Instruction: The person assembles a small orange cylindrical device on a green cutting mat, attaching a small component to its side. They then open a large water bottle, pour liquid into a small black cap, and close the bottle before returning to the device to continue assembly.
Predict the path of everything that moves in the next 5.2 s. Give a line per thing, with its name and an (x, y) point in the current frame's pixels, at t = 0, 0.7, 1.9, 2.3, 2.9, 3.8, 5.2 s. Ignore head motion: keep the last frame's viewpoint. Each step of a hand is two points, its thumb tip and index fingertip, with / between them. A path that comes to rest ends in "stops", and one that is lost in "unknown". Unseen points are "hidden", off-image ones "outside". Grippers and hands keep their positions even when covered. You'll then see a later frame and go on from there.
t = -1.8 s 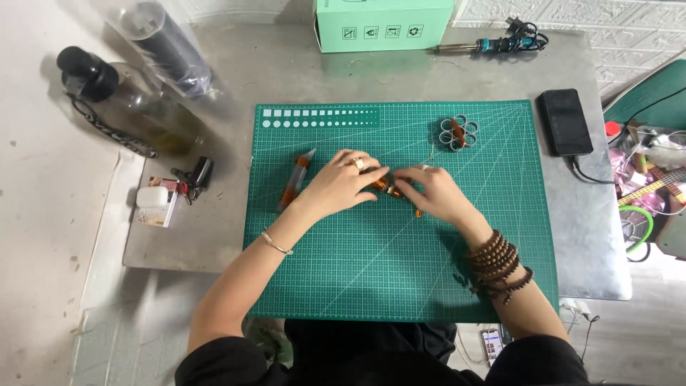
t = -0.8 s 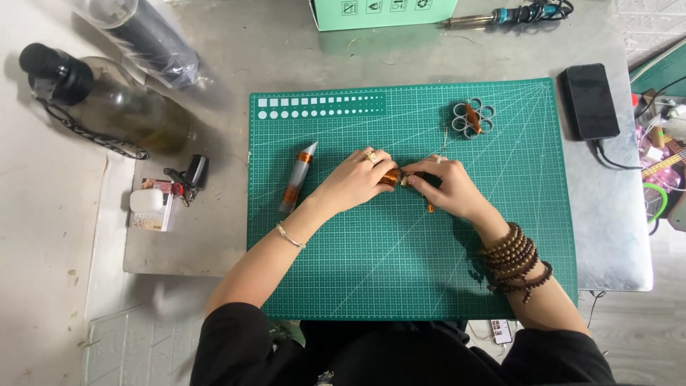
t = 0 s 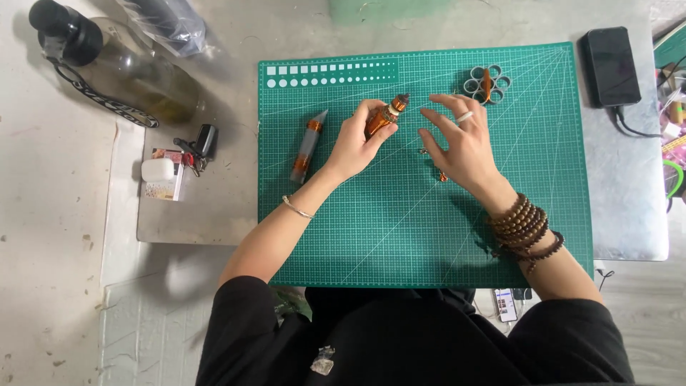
left hand: (395, 128)/(386, 113) (383, 113)/(395, 95) (388, 116)/(404, 106) (387, 112)/(405, 107) (394, 121)/(407, 110) (395, 121)/(402, 107) (389, 116)/(401, 105)
right hand: (422, 128)/(421, 114) (406, 123)/(406, 130) (404, 122)/(403, 132) stops

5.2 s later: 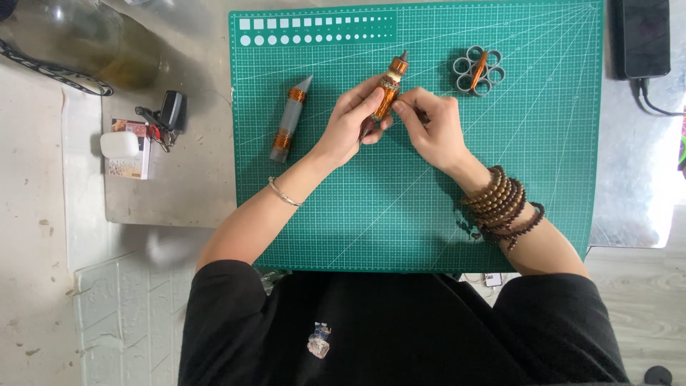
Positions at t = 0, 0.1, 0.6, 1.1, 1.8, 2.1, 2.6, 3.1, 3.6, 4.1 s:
copper-wound motor armature: (385, 100) (386, 99) (383, 97) (384, 100) (378, 104) (381, 99) (381, 97) (376, 87) (372, 85) (377, 94)
left hand: (382, 90)/(397, 75) (382, 90)/(397, 75) (391, 100)/(393, 73) (379, 89)/(394, 75) (388, 101)/(396, 82) (381, 88)/(391, 70) (376, 85)/(394, 76) (365, 81)/(383, 58) (360, 79)/(374, 52) (383, 99)/(390, 69)

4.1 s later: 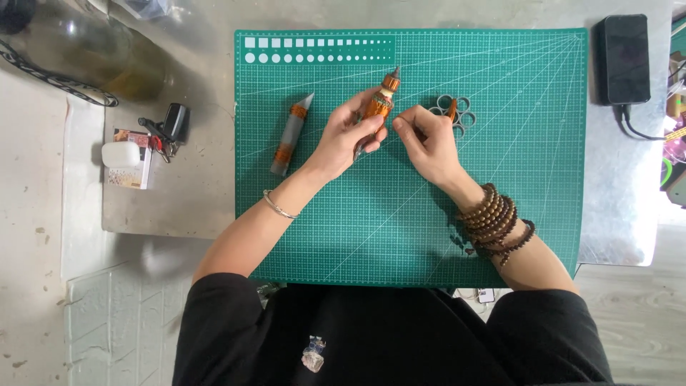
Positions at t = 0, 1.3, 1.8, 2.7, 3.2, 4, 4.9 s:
left hand: (382, 118)/(389, 90) (377, 109)/(394, 99) (383, 117)/(397, 96) (380, 111)/(395, 94) (378, 110)/(395, 96) (374, 106)/(395, 102) (383, 114)/(400, 110)

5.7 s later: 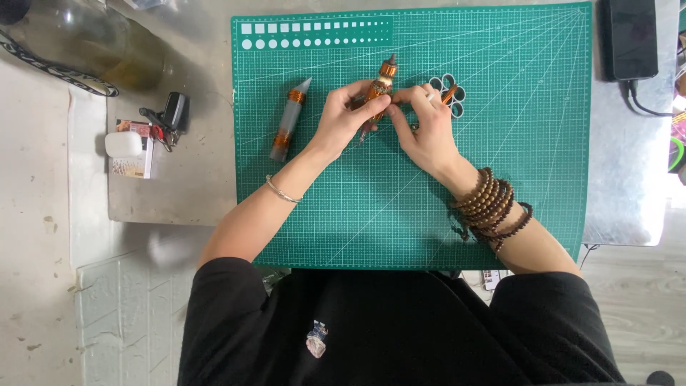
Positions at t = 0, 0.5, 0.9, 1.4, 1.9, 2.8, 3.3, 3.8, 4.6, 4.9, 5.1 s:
copper-wound motor armature: (377, 102) (350, 81) (336, 74) (329, 70) (313, 63) (356, 89) (372, 97) (377, 101) (369, 98) (355, 92) (350, 90)
grey multi-ring spool with copper wire: (445, 95) (434, 97) (477, 64) (501, 65) (516, 63) (553, 64) stops
left hand: (388, 99)/(389, 86) (355, 73)/(362, 74) (338, 63)/(347, 59) (329, 59)/(338, 56) (312, 51)/(322, 48) (366, 86)/(368, 65) (383, 99)/(378, 76) (386, 105)/(385, 85) (374, 96)/(383, 78) (356, 86)/(371, 73) (350, 84)/(366, 69)
right hand: (391, 106)/(391, 99) (410, 113)/(428, 67) (465, 71)/(472, 43) (471, 83)/(505, 52) (532, 86)/(509, 46) (463, 82)/(469, 46) (391, 111)/(394, 110) (412, 109)/(414, 105) (455, 73)/(464, 81) (478, 65)/(487, 70) (490, 61)/(497, 68)

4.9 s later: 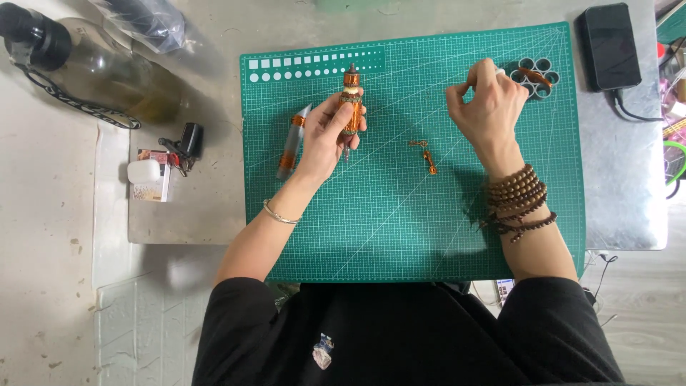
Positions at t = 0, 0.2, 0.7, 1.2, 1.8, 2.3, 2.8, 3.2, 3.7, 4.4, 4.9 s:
copper-wound motor armature: (349, 112) (345, 110) (319, 98) (302, 89) (312, 93) (352, 114) (361, 119) (365, 118) stops
grey multi-ring spool with copper wire: (535, 78) (535, 78) (535, 78) (535, 78) (547, 52) (528, 60) stops
left hand: (350, 106)/(363, 94) (344, 105)/(358, 91) (313, 87)/(329, 73) (291, 78)/(310, 68) (308, 84)/(322, 69) (358, 107)/(366, 97) (351, 104)/(374, 95) (358, 109)/(377, 95) (364, 113)/(375, 93) (372, 118)/(384, 109) (362, 111)/(389, 101)
right hand: (465, 82)/(473, 87) (476, 78)/(483, 84) (498, 71)/(505, 77) (511, 72)/(519, 77) (510, 76)/(508, 76) (368, 126)/(370, 106) (379, 122)/(384, 132) (383, 116)/(384, 129) stops

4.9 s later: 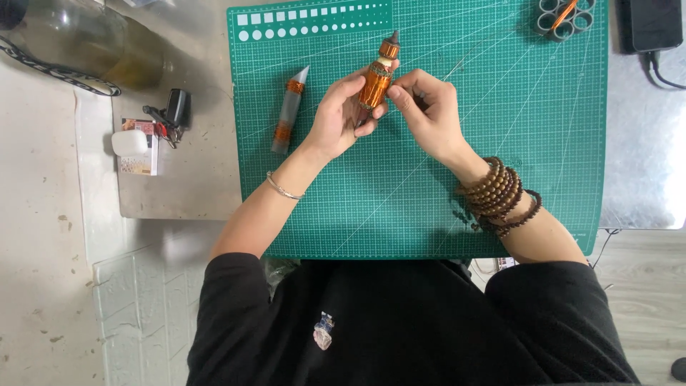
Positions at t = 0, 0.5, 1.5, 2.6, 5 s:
copper-wound motor armature: (375, 86) (374, 84) (377, 91) (377, 111) (379, 157)
left hand: (366, 77)/(397, 65) (365, 76)/(391, 63) (375, 82)/(392, 66) (385, 117)/(400, 106) outside
right hand: (392, 88)/(393, 100) (392, 85)/(398, 94) (391, 89)/(391, 96) (418, 86)/(420, 81) (350, 214)/(333, 175)

